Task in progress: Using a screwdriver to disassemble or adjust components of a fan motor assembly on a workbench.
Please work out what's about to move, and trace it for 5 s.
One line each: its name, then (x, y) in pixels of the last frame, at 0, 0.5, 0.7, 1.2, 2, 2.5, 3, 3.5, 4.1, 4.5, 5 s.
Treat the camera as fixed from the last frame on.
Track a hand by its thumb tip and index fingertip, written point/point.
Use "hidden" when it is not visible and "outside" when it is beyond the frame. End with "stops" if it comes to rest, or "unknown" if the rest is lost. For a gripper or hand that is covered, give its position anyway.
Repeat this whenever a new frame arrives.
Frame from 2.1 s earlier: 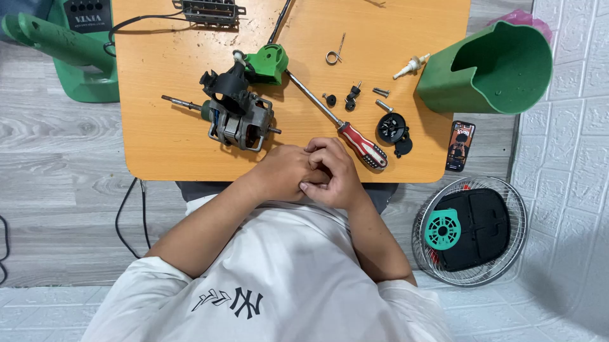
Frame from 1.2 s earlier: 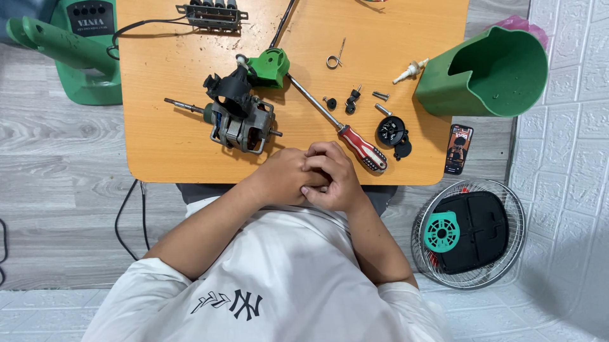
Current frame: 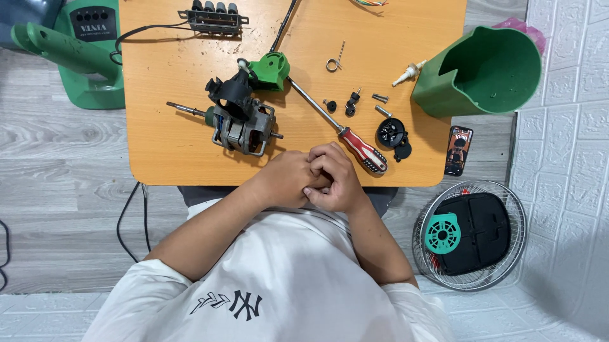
screwdriver with stars-and-stripes handle: (340, 128) (340, 128) (340, 128) (339, 132) (392, 169) (390, 163) stops
left hand: (315, 192)/(316, 190) (319, 187)/(319, 184) (330, 179)/(335, 176) (327, 171)/(332, 168) (318, 153)/(322, 149) (314, 151)/(320, 150) (316, 153)/(319, 154) (314, 152)/(319, 153) (312, 146)/(317, 153) (313, 148)/(319, 148) (318, 151)/(320, 152)
right hand: (302, 190)/(315, 175) (316, 184)/(325, 173) (352, 168)/(365, 158) (361, 165)/(374, 147) (461, 177)/(457, 169) (458, 171)/(456, 163) (457, 171)/(457, 163) (457, 172)/(456, 164) (451, 176)/(453, 169) (449, 172)/(451, 163) (453, 168)/(452, 156)

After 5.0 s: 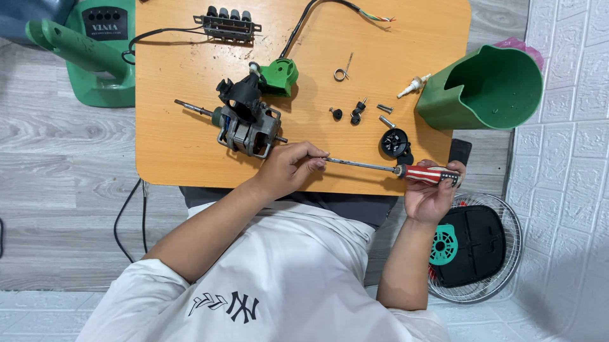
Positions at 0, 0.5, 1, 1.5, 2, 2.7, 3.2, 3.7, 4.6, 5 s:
screwdriver with stars-and-stripes handle: (392, 169) (396, 172) (379, 172) (359, 166) (358, 163) (357, 165) (357, 175) (353, 171) (355, 182) (349, 180)
long thin metal screw: (321, 158) (319, 160) (302, 153) (276, 151) (273, 149) (272, 149) (268, 149) (265, 149) stops
left hand: (323, 158)/(325, 158) (331, 178)/(333, 148) (266, 194)/(266, 193) (264, 162)/(227, 137) (260, 158)/(228, 136) (259, 157)/(229, 136) (259, 157)/(230, 136) (253, 153)/(224, 136) (262, 151)/(238, 136) (264, 154)/(237, 134)
right hand: (453, 179)/(452, 167) (455, 183)/(455, 169) (438, 184)/(435, 170) (421, 176)/(418, 164) (420, 172)/(418, 161) (418, 177)/(418, 164) (420, 199)/(427, 186) (413, 194)/(417, 179) (414, 213)/(424, 198) (407, 210)/(417, 194)

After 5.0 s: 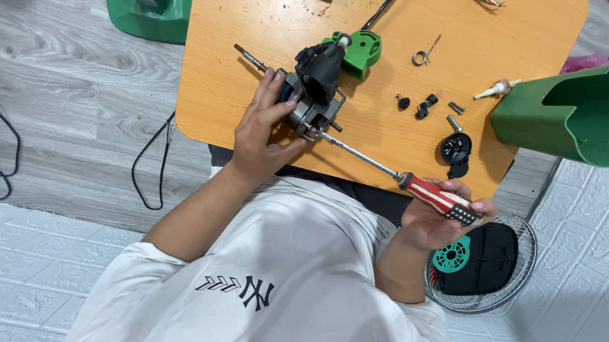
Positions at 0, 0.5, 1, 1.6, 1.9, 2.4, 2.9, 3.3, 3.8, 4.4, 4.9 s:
left hand: (318, 131)/(298, 104) (313, 134)/(291, 110) (314, 135)/(293, 110) (316, 140)/(294, 110) (313, 139)/(291, 110) (312, 138)/(291, 109) (314, 138)/(291, 110) (316, 138)/(292, 109) (316, 138)/(293, 110) stops
right hand: (460, 227)/(473, 211) (448, 227)/(473, 211) (445, 223)/(479, 212) (450, 234)/(476, 217) (444, 230)/(479, 220) (449, 232)/(478, 210) (458, 233)/(484, 211) (450, 226)/(485, 206) (438, 227)/(491, 228) (467, 223)/(479, 202) (448, 216)/(487, 205)

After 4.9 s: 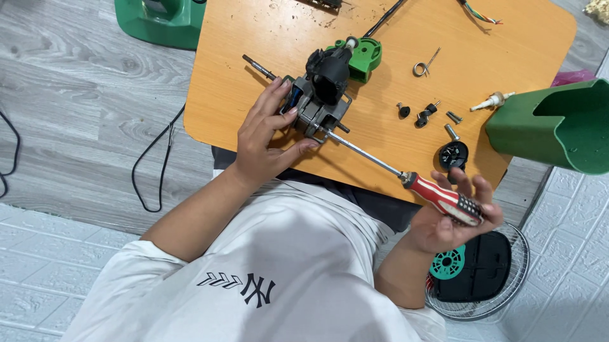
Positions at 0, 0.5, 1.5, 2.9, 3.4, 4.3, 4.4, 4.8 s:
screwdriver with stars-and-stripes handle: (402, 177) (403, 177) (398, 167) (403, 168) (405, 165) (407, 162) (407, 163) (401, 174)
right hand: (446, 219)/(483, 209) (457, 226)/(482, 215) (446, 199)/(481, 189) (466, 210)/(485, 195) (466, 206)/(489, 186) (457, 192)/(491, 179) (462, 196)/(485, 181) (457, 217)/(498, 207)

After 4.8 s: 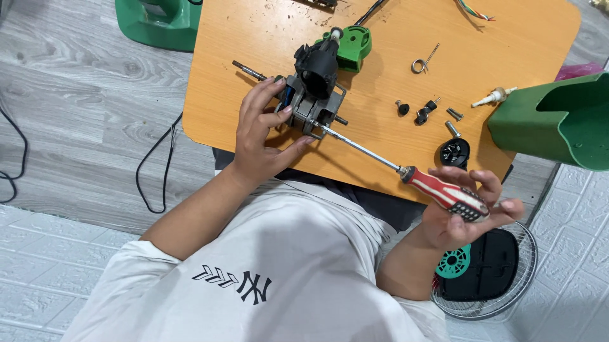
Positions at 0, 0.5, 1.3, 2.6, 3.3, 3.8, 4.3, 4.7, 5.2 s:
right hand: (459, 214)/(501, 204) (466, 204)/(495, 197) (456, 201)/(492, 192) (453, 221)/(488, 212) (468, 207)/(485, 185) (470, 210)/(485, 187) (454, 203)/(479, 185) (459, 201)/(476, 180) (446, 211)/(473, 186)

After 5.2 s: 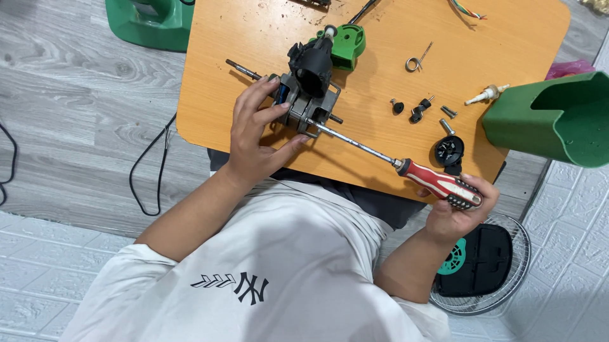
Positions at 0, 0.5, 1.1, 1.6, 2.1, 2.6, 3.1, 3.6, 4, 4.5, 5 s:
right hand: (441, 208)/(468, 183) (448, 204)/(449, 181) (448, 208)/(481, 197) (444, 205)/(483, 191) (457, 209)/(487, 188) (463, 206)/(477, 183) (433, 200)/(471, 179) (434, 202)/(443, 184) (438, 204)/(465, 179) (465, 196)/(458, 174) (459, 199)/(466, 171)

